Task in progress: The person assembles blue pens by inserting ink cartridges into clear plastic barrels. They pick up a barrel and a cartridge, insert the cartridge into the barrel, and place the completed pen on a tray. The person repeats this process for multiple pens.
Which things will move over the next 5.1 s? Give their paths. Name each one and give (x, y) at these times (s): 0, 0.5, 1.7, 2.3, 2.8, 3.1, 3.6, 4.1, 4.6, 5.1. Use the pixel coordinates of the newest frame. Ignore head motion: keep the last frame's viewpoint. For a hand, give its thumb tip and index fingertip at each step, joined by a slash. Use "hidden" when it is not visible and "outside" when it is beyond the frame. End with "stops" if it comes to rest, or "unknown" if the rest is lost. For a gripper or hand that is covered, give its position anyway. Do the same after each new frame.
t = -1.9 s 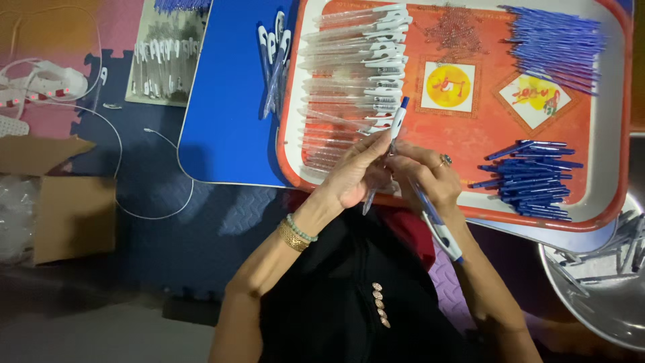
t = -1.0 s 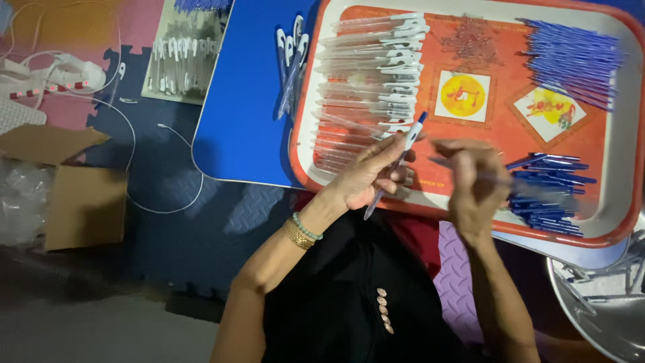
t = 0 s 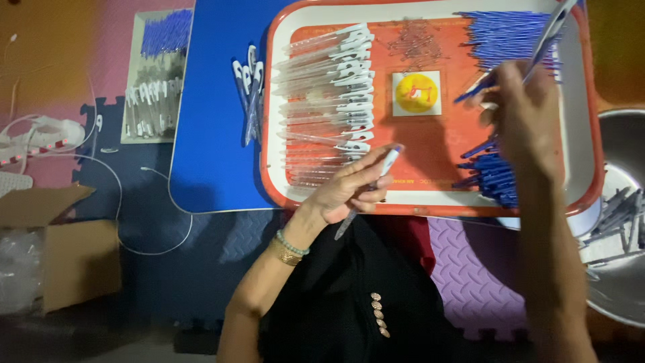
assembled blue click pen: (539, 48) (581, 35) (516, 90) (597, 72) (619, 56) (613, 50) (601, 76) (590, 100) (580, 121) (475, 156)
clear pen barrel with white clip: (368, 192) (366, 195) (374, 126) (365, 98) (345, 97) (333, 97) hidden hidden hidden hidden
clear pen barrel with white clip: (253, 103) (253, 103) (253, 103) (253, 103) (253, 103) (253, 103) (254, 102) (255, 102) (236, 100) (335, 157)
thin blue ink cartridge: hidden hidden (441, 117) (505, 85) (531, 80) (523, 84) (510, 92) stops
left hand: (382, 170)/(399, 147) (382, 174)/(400, 154) (388, 133)/(403, 113) (368, 89)/(383, 96) (402, 57)/(395, 53) (360, 103)/(361, 90) (270, 74)/(266, 60) (259, 100)/(253, 83) (239, 111)/(233, 83) (336, 157)/(348, 145)
right hand: (502, 68)/(496, 83) (547, 52)/(538, 52) (470, 110)/(459, 120) (548, 81)/(540, 95) (569, 73)/(559, 87) (568, 72)/(556, 84) (594, 65)/(582, 63) (595, 69)/(577, 67) (581, 101)/(579, 75) (413, 155)/(417, 150)

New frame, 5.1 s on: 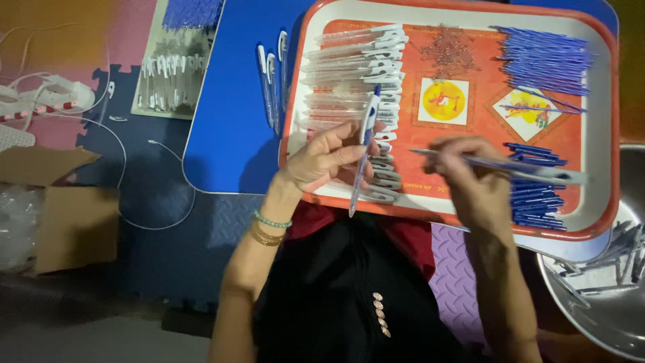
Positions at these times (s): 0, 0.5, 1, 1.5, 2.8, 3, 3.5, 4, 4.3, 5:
assembled blue click pen: (504, 166) (477, 158) (479, 165) (478, 194) (480, 94) (532, 73) (568, 137) (510, 107) (491, 102) (543, 71)
clear pen barrel with white clip: (365, 149) (381, 161) (383, 167) (387, 172) (394, 202) (385, 213) (382, 201) (429, 137) (426, 100) (357, 91)
dark blue pen plunger: hidden hidden hidden hidden (429, 154) (454, 132) hidden hidden hidden hidden
left hand: (366, 150)/(378, 140) (384, 168)/(397, 148) (392, 177)/(402, 151) (394, 176)/(402, 150) (398, 206)/(414, 167) (392, 216)/(412, 175) (392, 202)/(413, 167) (442, 140)/(428, 133) (444, 117)/(439, 128) (360, 100)/(363, 95)
right hand: (440, 158)/(444, 154) (410, 152)/(418, 150) (413, 154)/(420, 156) (408, 164)/(412, 162) (445, 120)/(430, 140) (485, 100)/(467, 116) (550, 157)/(541, 178) (476, 117)/(443, 125) (449, 120)/(449, 129) (499, 95)/(490, 101)

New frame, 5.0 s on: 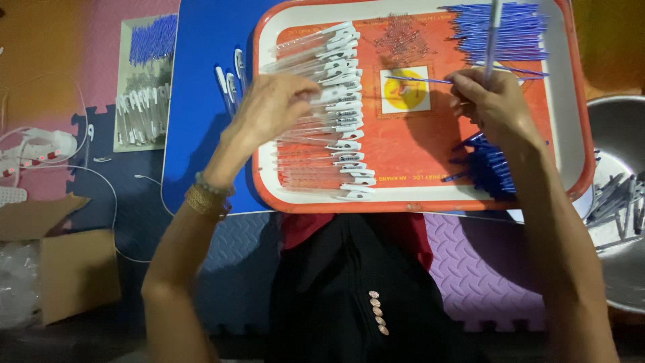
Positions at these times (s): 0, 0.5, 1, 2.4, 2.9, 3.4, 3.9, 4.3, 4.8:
assembled blue click pen: (492, 45) (542, 46) (560, 32) (535, 108) (445, 151) (431, 153) (437, 159) (435, 168) (435, 183)
clear pen barrel with white clip: (312, 98) (312, 118) hidden hidden hidden hidden hidden hidden hidden
clear pen barrel with white clip: (225, 96) (225, 96) (225, 96) (207, 106) (316, 155) (340, 159) (344, 165) (344, 168) (350, 175)
thin blue ink cartridge: (425, 81) (466, 80) (481, 81) hidden hidden hidden hidden hidden hidden
left hand: (319, 105)/(321, 99) (310, 123)/(320, 100) (414, 77)/(406, 86) (211, 103)/(206, 85) (325, 158)/(324, 138) (348, 168)/(349, 142) (355, 179)/(356, 152) (356, 176)/(356, 152) (360, 173)/(362, 155)
right hand: (455, 76)/(448, 83) (497, 74)/(496, 86) (510, 71)/(507, 77) (564, 79)/(527, 95) (377, 154)/(382, 138) (360, 151)/(370, 147) (366, 153)/(376, 149) (365, 154)/(374, 150) (364, 166)/(366, 159)

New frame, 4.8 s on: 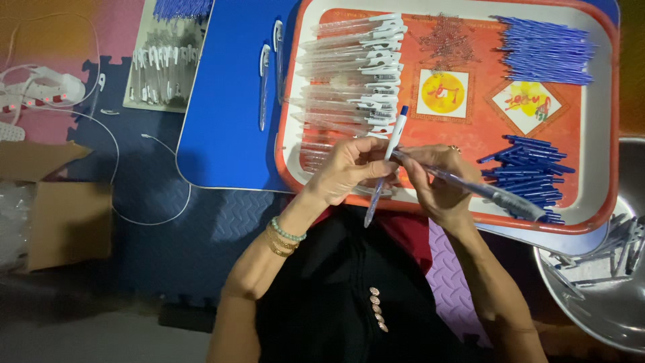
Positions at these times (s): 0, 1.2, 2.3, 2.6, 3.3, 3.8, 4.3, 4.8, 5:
assembled blue click pen: (474, 188) (458, 125) (520, 102) (618, 59) (605, 61) outside (633, 104) (611, 136) (590, 137)
clear pen barrel with white clip: (386, 166) (396, 201) (414, 154) (400, 95) (360, 92) (335, 90) hidden hidden hidden
clear pen barrel with white clip: (263, 87) (263, 87) (263, 87) (263, 87) (263, 87) (263, 87) (257, 86) (250, 86) (249, 74)
thin blue ink cartridge: hidden hidden hidden (516, 87) (529, 82) (536, 85) (543, 88) (549, 91) (549, 91)
left hand: (399, 166)/(402, 148) (408, 207)/(429, 157) (427, 163)/(450, 146) (410, 100)/(420, 103) (419, 57)/(422, 62) (343, 95)/(350, 79) (310, 69)/(312, 56) (246, 79)/(253, 67) (260, 74)/(255, 55)
right hand: (401, 159)/(405, 152) (434, 138)/(432, 143) (472, 133)/(465, 146) (563, 74)/(551, 84) (573, 75)/(560, 79) (614, 68)/(597, 77) (635, 80)/(593, 107) (605, 141)/(622, 134) outside/(606, 116)

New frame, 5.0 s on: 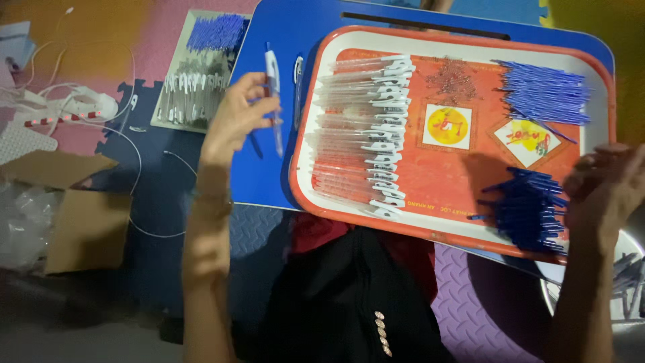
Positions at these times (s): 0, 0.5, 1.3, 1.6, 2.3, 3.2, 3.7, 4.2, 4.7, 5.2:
assembled blue click pen: (591, 173) (518, 174) (498, 187) (492, 190) (486, 196) (477, 128) (556, 114) (577, 170) (558, 125) (643, 116)
clear pen barrel with white clip: (274, 101) (396, 179) (396, 187) (397, 188) (397, 187) (399, 205) (398, 225) (391, 228) (398, 223) (415, 139)
thin blue ink cartridge: hidden hidden hidden hidden hidden hidden (441, 178) (441, 184) (470, 173) (535, 127)
left hand: (282, 101)/(279, 84) (400, 172)/(411, 151) (400, 176)/(416, 167) (400, 188)/(415, 170) (406, 193)/(413, 168) (406, 208)/(424, 170) (406, 227)/(431, 185) (401, 231)/(430, 191) (409, 226)/(441, 188) (437, 145)/(431, 138)
right hand: outside/(604, 153) (453, 169)/(462, 161) (431, 169)/(442, 168) (423, 172)/(433, 170) (418, 175)/(425, 173) (439, 153)/(429, 161) (511, 131)/(499, 138) (553, 185)/(554, 180) (508, 148)/(500, 162) (596, 121)/(582, 123)

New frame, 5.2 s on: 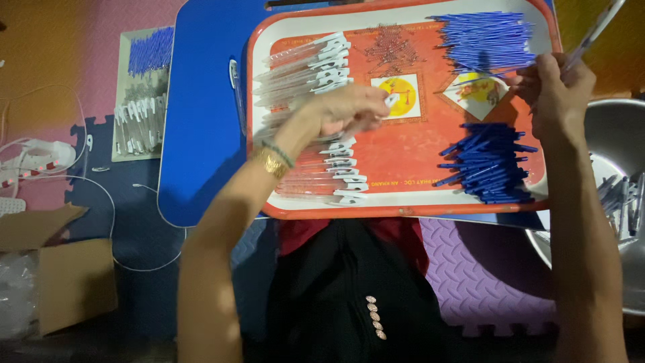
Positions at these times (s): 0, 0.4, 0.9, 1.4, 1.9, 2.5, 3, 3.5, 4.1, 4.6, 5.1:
assembled blue click pen: (587, 42) (591, 45) (500, 61) (498, 56) (523, 79) (454, 141) (439, 145) (441, 140) (419, 209) (454, 135) (515, 68)
clear pen barrel with white clip: (361, 121) (358, 79) (306, 129) hidden hidden hidden hidden hidden hidden hidden hidden
clear pen barrel with white clip: (238, 97) (238, 97) (234, 98) (230, 99) (227, 99) (327, 151) (343, 156) (350, 159) (355, 163) (361, 177) (361, 204)
left hand: (387, 121)/(379, 115) (384, 80)/(385, 80) (313, 133)/(319, 127) (251, 78)/(246, 65) (223, 97)/(228, 94) (325, 158)/(337, 131) (349, 166)/(356, 140) (364, 170)/(364, 137) (359, 166)/(361, 136) (365, 184)/(379, 149) (365, 208)/(386, 165)
right hand: (542, 58)/(530, 63) (547, 63)/(534, 69) (502, 78)/(516, 91) (497, 85)/(490, 86) (509, 81)/(479, 112) (396, 149)/(403, 142) (379, 143)/(388, 138) (377, 144)/(385, 139) (366, 168)/(365, 172) (394, 120)/(382, 117) (449, 63)/(445, 82)

